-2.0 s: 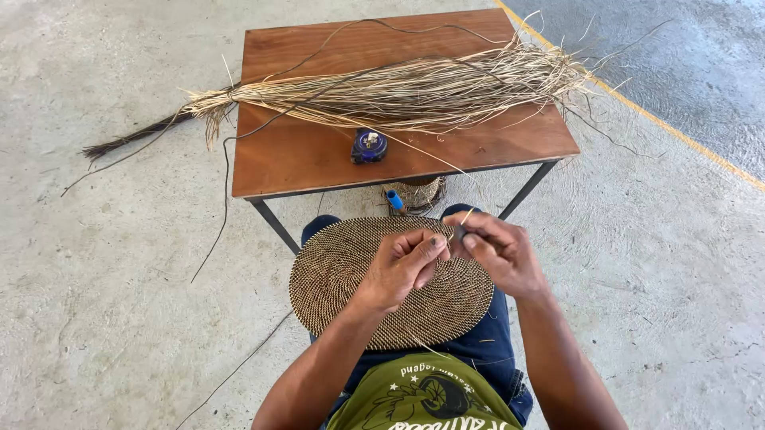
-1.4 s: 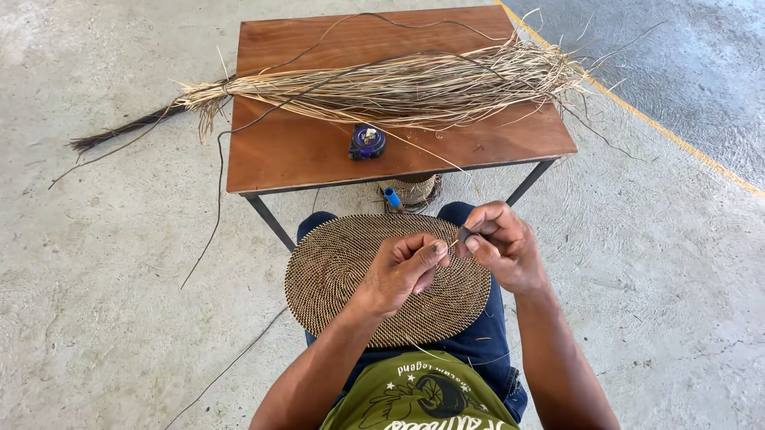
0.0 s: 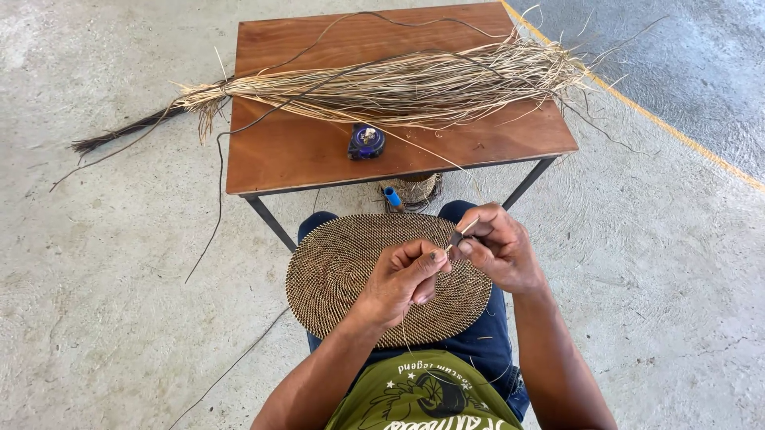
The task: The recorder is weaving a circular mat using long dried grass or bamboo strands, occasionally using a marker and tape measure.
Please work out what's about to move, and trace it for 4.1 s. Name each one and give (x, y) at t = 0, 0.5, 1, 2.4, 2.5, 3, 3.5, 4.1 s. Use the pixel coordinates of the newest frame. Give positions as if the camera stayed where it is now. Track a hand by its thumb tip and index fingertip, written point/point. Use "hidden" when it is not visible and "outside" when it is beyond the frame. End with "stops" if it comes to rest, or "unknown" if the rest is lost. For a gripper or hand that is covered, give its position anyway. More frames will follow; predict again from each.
small knife with white-taped handle: (461, 240) (472, 235) (472, 243) hidden hidden hidden (433, 119) (433, 119)
long pale grass strand: (451, 247) (452, 247) (448, 234) (425, 259) (424, 259) (423, 258) (432, 270) (558, 282)
left hand: (435, 254)/(442, 267) (434, 257)/(441, 272) (433, 250)/(435, 266) (409, 275)/(405, 292) (408, 275)/(405, 292) (410, 272)/(405, 288) (424, 269)/(417, 284) (395, 210)/(401, 211)
right hand: (464, 244)/(465, 225) (476, 237)/(477, 221) (479, 239)/(475, 213) (432, 154)/(430, 139) (443, 135)/(438, 117) (420, 126)/(411, 106) (443, 275)/(434, 269) (524, 246)/(522, 241)

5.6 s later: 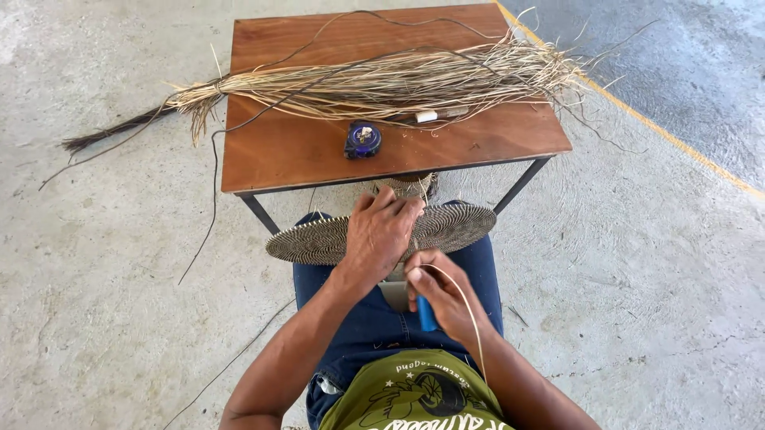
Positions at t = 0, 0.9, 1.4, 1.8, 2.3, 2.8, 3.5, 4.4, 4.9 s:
blue-handled awl: (426, 311) (487, 211) (479, 212) (471, 216) (554, 222) (539, 236) (513, 265) (472, 208) (472, 210)
long pale grass strand: (466, 301) (508, 238) (496, 244) (486, 251) (510, 234) (457, 157) (408, 256) (485, 243) (442, 166)
left hand: (418, 216)/(418, 203) (422, 232)/(426, 220) (422, 237)/(427, 225) (422, 237)/(428, 224) (413, 196)/(424, 181) (414, 195)/(422, 177) (415, 214)/(424, 193) (421, 229)/(419, 216) (418, 210)/(421, 200)
right hand: (418, 266)/(412, 268) (454, 201)/(456, 194) (446, 208)/(450, 200) (441, 217)/(442, 213) (578, 153)/(621, 124) (429, 199)/(426, 188) (545, 217)/(539, 207) (442, 198)/(440, 198) (445, 202)/(444, 190)

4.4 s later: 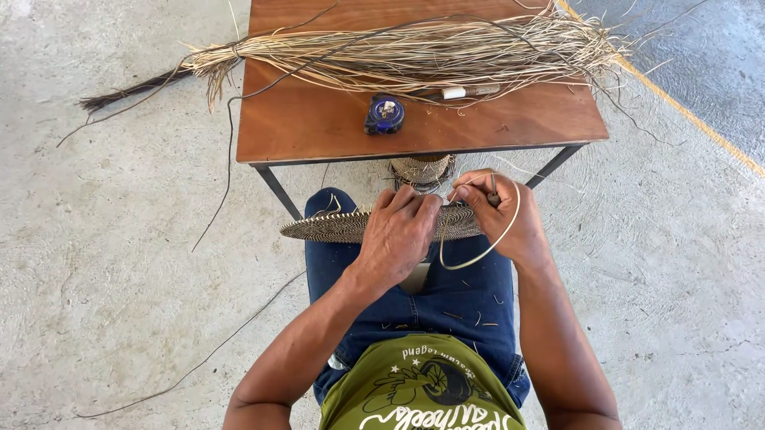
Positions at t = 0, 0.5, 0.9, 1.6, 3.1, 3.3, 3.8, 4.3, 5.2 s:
blue-handled awl: (494, 199) (494, 202) (485, 239) hidden hidden hidden hidden hidden hidden
long pale grass strand: (502, 236) (463, 153) (473, 139) (455, 215) (497, 283) (495, 279) (501, 283) (511, 254) (502, 240)
left hand: (435, 218)/(434, 204) (434, 199)/(438, 188) (439, 195)/(436, 184) (441, 198)/(438, 187) (438, 216)/(439, 205) (434, 217)/(437, 205) (440, 216)/(438, 206) (434, 195)/(436, 184) (436, 181)/(431, 168)
right hand: (460, 187)/(458, 187) (463, 192)/(463, 179) (464, 226)/(463, 221) (478, 231)/(466, 223) (458, 238)/(465, 213) (446, 232)/(451, 219) (459, 247)/(461, 242) (452, 241)/(455, 228) (565, 312)/(565, 300)

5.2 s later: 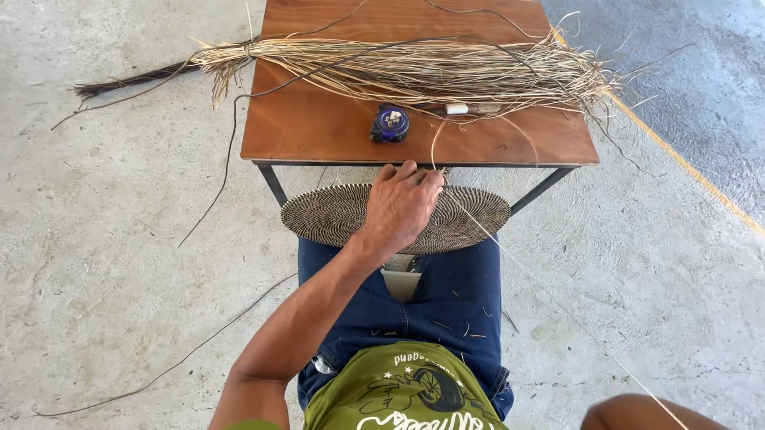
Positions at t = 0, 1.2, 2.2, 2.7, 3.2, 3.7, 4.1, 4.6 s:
long pale grass strand: (508, 253) (552, 231) (484, 134) (487, 218) (455, 208) (452, 215) (481, 264) (482, 269)
left hand: (442, 191)/(437, 179) (432, 225)/(436, 210) (436, 206)/(449, 185) (441, 191)/(449, 175) (439, 190)/(447, 170) (443, 198)/(455, 167) (442, 204)/(453, 186) (441, 205)/(449, 189)
right hand: (567, 327)/(569, 315) (455, 193)/(454, 195) (449, 229)/(442, 219) (466, 240)/(466, 213) (478, 222)/(473, 220) (448, 227)/(448, 214) (455, 233)/(452, 224) (455, 243)/(449, 231)

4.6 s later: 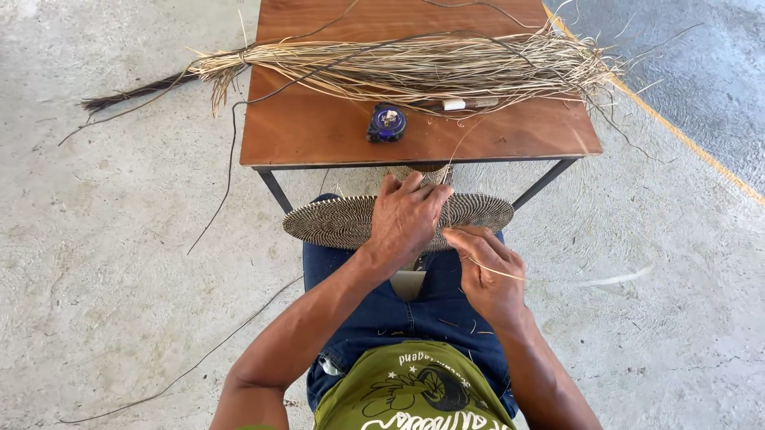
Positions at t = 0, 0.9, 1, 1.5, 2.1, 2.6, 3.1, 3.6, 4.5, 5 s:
oval woven mat: (398, 222) (345, 255) (336, 254) (339, 248) (308, 277) (294, 277) (275, 288) (234, 290) (404, 275) (416, 228)
small knife with white-taped handle: (457, 105) (457, 105) (457, 105) (457, 105) (441, 91) (469, 87) (470, 110) (527, 97) (545, 214) (537, 207)
blue-handled awl: hidden hidden hidden (459, 122) (462, 123) (462, 123) (459, 102) (467, 89) stops
long pale grass strand: (482, 266) (376, 165) (367, 177) (361, 180) (398, 171) (401, 191) (395, 197) (391, 208) (430, 311) (435, 288)
left hand: (440, 205)/(447, 188) (323, 229)/(346, 216) (317, 226)/(339, 216) (317, 213)/(333, 211) (262, 225)/(273, 225) (250, 233)/(256, 232) (227, 236)/(233, 234) (179, 216)/(183, 232) (387, 220)/(411, 195) (406, 242)/(406, 222)
right hand: (454, 242)/(448, 230) (413, 123)/(409, 106) (413, 132)/(412, 96) (456, 122)/(457, 108) (459, 108)/(453, 86) (478, 105)/(479, 83) (459, 114)/(463, 98) (508, 89)/(506, 81) (509, 219)/(511, 211) (508, 205)/(512, 200)

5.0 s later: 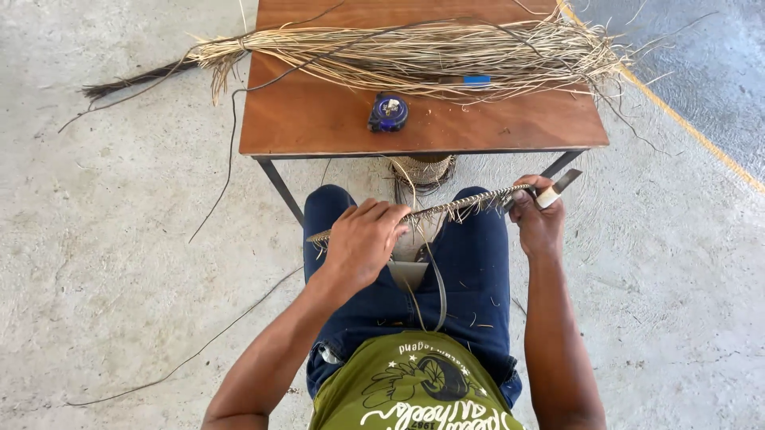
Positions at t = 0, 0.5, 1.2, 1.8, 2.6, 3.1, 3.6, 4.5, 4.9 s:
small knife with white-taped handle: (547, 197) (510, 237) (465, 238) (472, 239) (545, 212) (474, 232) (478, 230) (484, 230) (474, 230)
long pale grass strand: (438, 277) (470, 269) (473, 299) (474, 300) (469, 271) (475, 303) (483, 299) stops
left hand: (408, 231)/(408, 210) (440, 241)/(437, 225) (440, 243)/(435, 231) (440, 242)/(435, 229) (427, 238)/(423, 221) (433, 236)/(430, 222) (437, 236)/(434, 221) (432, 236)/(432, 221) (431, 238)/(430, 224)
right hand: (514, 191)/(519, 185) (497, 244)/(492, 234) (451, 251)/(469, 215) (452, 249)/(469, 213) (520, 222)/(523, 200) (447, 245)/(465, 208) (453, 243)/(462, 212) (460, 238)/(472, 198) (448, 243)/(455, 210)

